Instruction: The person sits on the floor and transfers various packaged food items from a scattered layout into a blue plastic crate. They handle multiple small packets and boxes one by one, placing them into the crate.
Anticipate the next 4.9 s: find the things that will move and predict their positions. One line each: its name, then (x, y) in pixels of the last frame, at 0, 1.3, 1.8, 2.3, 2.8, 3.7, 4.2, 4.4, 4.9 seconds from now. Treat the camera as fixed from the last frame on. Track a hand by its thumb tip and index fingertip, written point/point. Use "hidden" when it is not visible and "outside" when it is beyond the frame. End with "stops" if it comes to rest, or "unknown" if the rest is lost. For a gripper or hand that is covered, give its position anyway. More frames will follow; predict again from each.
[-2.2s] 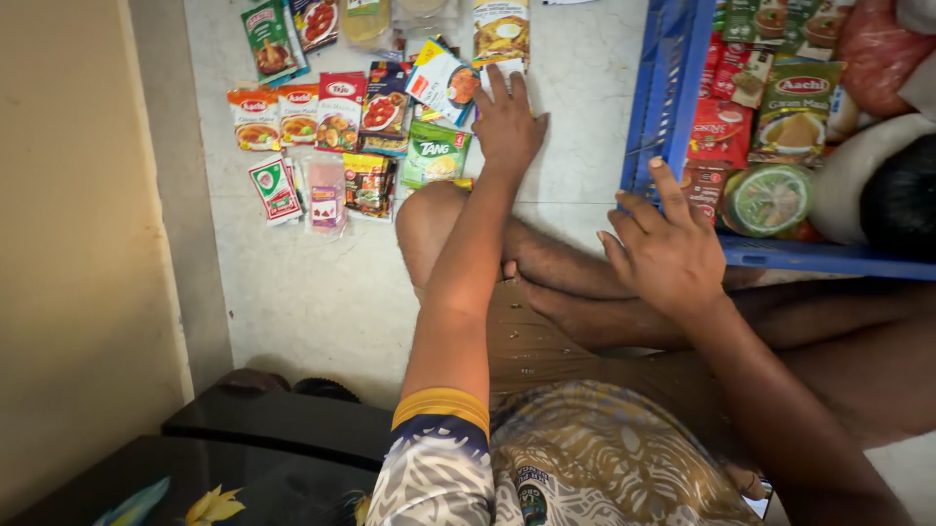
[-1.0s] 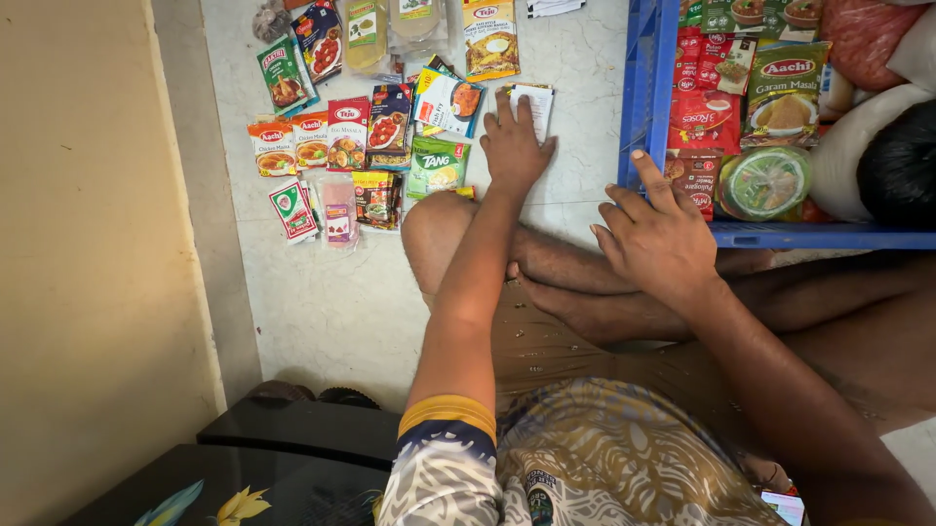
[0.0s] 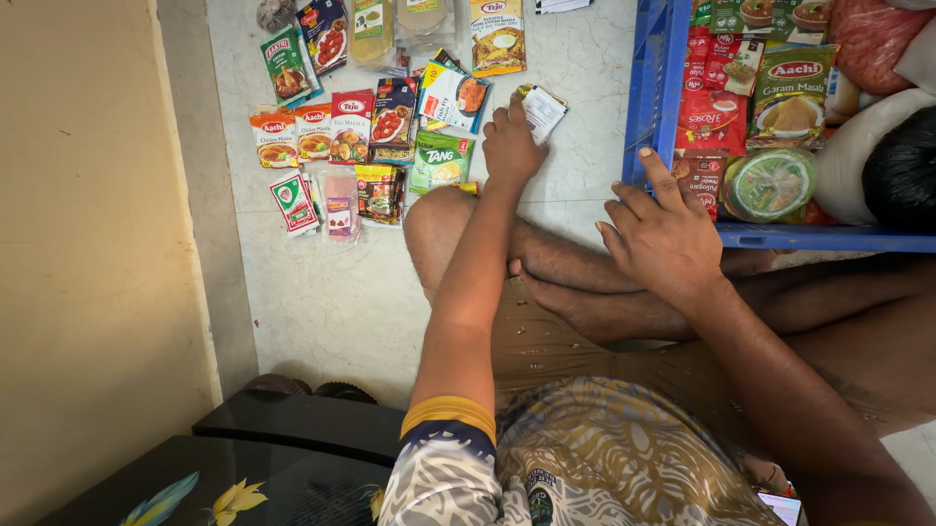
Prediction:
white printed sachet: (541, 113) (676, 171) (820, 100) (844, 88) (838, 101) (844, 75) (813, 75) (808, 71) (814, 78)
left hand: (544, 150)/(511, 92) (664, 217)/(675, 205) (599, 187)/(589, 165) (583, 176)/(576, 165) stops
right hand: (602, 228)/(614, 209) (678, 187)/(667, 181) (836, 99)/(853, 94) (868, 79)/(891, 61) (872, 105)/(889, 89) (870, 91)/(878, 83) (809, 104)/(817, 100) (805, 106)/(814, 91) (829, 93)/(822, 66)

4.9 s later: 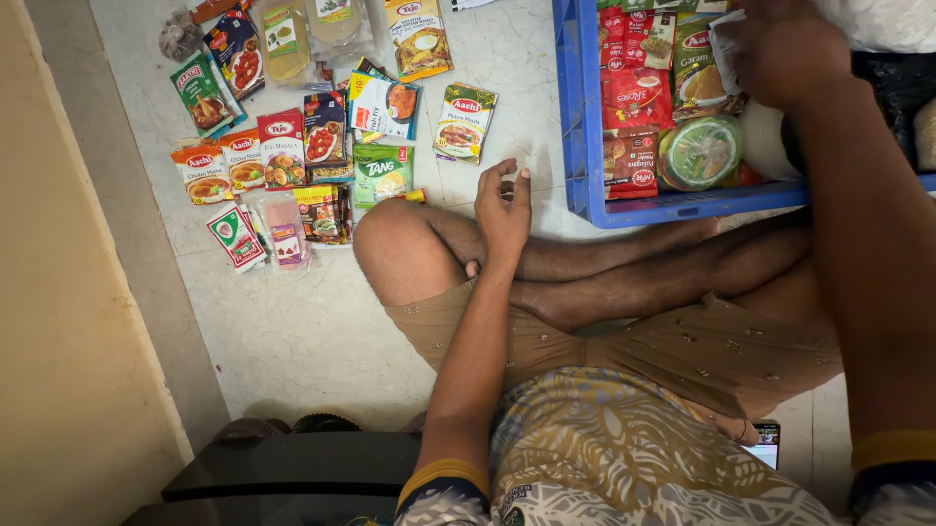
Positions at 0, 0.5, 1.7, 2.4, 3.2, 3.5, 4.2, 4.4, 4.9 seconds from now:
white printed sachet: (727, 47) (716, 46) (731, 43) (764, 23) (709, 99) (734, 59) (718, 67) (723, 69) (727, 60)
left hand: (525, 173)/(514, 162) (524, 173)/(513, 162) (519, 170)/(506, 159) (519, 170)/(507, 160) (519, 170)/(507, 161) (520, 171)/(508, 160) (521, 170)/(509, 160) (518, 167)/(506, 156) (483, 149)/(439, 118)
right hand: (743, 60)/(732, 34) (711, 70)/(712, 33) (732, 62)/(728, 23) (823, 10)/(815, 1) (737, 75)/(707, 58) (775, 43)/(758, 14) (725, 88)/(716, 42) (724, 67)/(734, 29) (630, 141)/(639, 108)

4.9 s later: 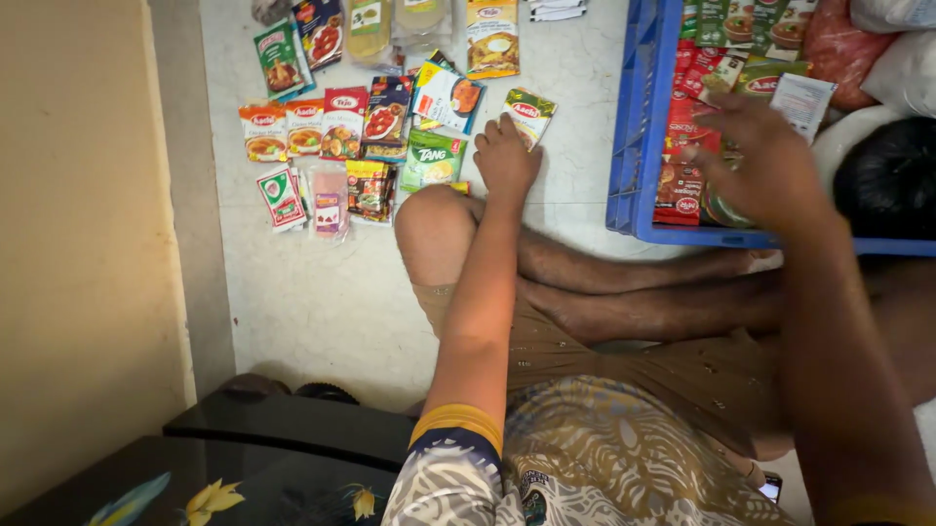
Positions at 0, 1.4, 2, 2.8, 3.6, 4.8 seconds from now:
Aachi mutton masala packet: (526, 118) (814, 65) (749, 101) (739, 105) (759, 97) (759, 97)
orange spice packet: hidden (533, 116) (533, 116) (525, 117) (519, 122) (746, 113)
left hand: (538, 150)/(501, 113) (596, 162)/(552, 129) (566, 159)/(532, 140) (542, 151)/(502, 122) (531, 139)/(486, 124) (701, 139)/(672, 85)
right hand: (690, 157)/(705, 127) (825, 63)/(819, 61) (768, 100)/(786, 80) (779, 104)/(786, 90) (787, 101)/(792, 89) (757, 111)/(771, 116)

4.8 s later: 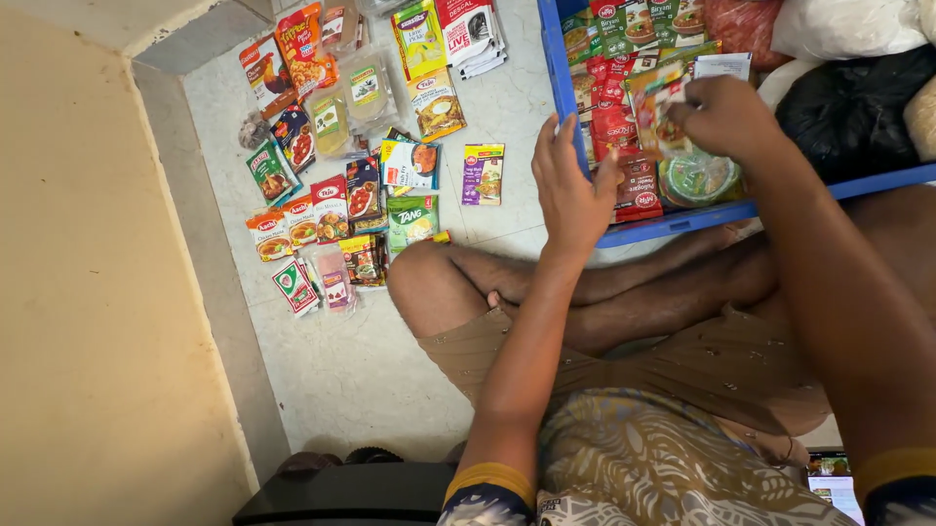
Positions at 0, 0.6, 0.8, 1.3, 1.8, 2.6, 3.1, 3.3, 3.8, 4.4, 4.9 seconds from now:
orange spice packet: (661, 111) (611, 119) (611, 118) (603, 120) stops
purple and yellow MTR packet: (483, 174) (483, 174) (483, 174) (480, 166) (478, 175) (495, 164) (611, 114) (628, 107) (586, 47) stops
left hand: (611, 153)/(568, 117) (597, 161)/(567, 126) (590, 162)/(558, 136) (496, 186)/(461, 170) (500, 192)/(461, 184) (491, 177)/(493, 172) (600, 140)/(596, 128) (605, 152)/(585, 126) (621, 177)/(615, 162) (622, 172)/(617, 158) (617, 170)/(611, 157)
right hand: (668, 108)/(686, 108) (641, 156)/(641, 130) (641, 159)/(643, 136) (641, 152)/(644, 133) (638, 152)/(640, 133) (636, 139)/(638, 121) (640, 136)/(628, 126) (654, 104)/(659, 114) (636, 40)/(638, 34) (614, 100)/(617, 71) (648, 78)/(652, 61)

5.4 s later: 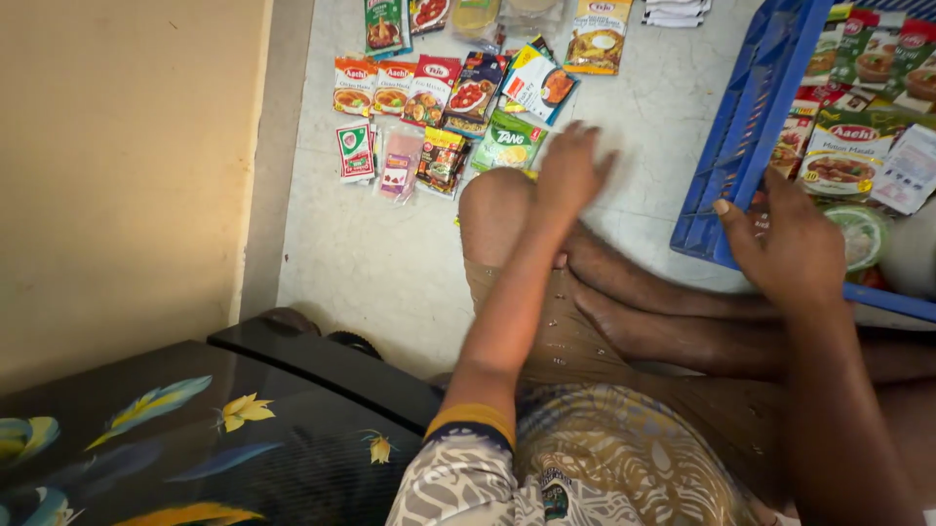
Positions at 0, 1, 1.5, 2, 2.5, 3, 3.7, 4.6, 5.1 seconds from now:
green Tang sachet: (507, 145) (560, 145) (625, 168) stops
white and blue fish fry packet: (540, 85) (540, 85) (606, 115) (596, 118) (670, 208) (804, 222) outside (905, 67) (905, 67)
dark green and yellow spice packet: (532, 51) (532, 51) (532, 51) (532, 51) (532, 51) (532, 51) (532, 51) (540, 74) (541, 80)
left hand: (616, 150)/(598, 125) (577, 169)/(554, 138) (599, 126)/(575, 108) (581, 121)/(567, 110) (642, 196)/(653, 189) (671, 176)/(672, 169) (617, 162)/(610, 163) (573, 124)/(553, 99) (555, 111)/(538, 102)
right hand: (721, 207)/(765, 179) (721, 215)/(759, 178) (724, 217)/(763, 181) (721, 218)/(766, 176) (736, 231)/(797, 168) (843, 230)/(863, 217) outside (881, 120)/(892, 113) (877, 120)/(894, 117)

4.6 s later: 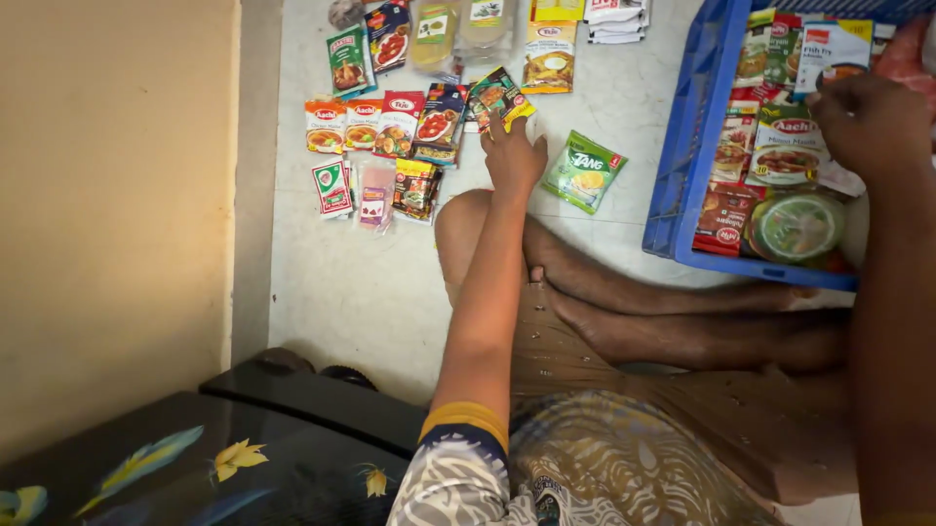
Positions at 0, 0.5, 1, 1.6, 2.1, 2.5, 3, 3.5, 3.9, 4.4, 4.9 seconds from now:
dark green and yellow spice packet: (500, 102) (506, 105) (538, 131) (911, 134) (821, 129) (857, 103) (809, 69) (752, 103) stops
left hand: (541, 143)/(520, 121) (524, 131)/(508, 125) (538, 145)/(522, 134) (798, 168)/(792, 142) (749, 153)/(744, 127) (619, 170)/(616, 164) (589, 178)/(584, 180) (590, 177)/(582, 179) (584, 183)/(566, 167) (535, 149)/(507, 148) (527, 140)/(498, 147)
right hand: (824, 112)/(834, 104) (820, 113)/(836, 108) (819, 103)/(828, 103) outside/(841, 76) (836, 107)/(828, 112) (855, 113)/(853, 109) (816, 87)/(818, 88) (744, 150)/(752, 109) (802, 115)/(823, 104) (819, 118)/(831, 113) (818, 110)/(828, 105)

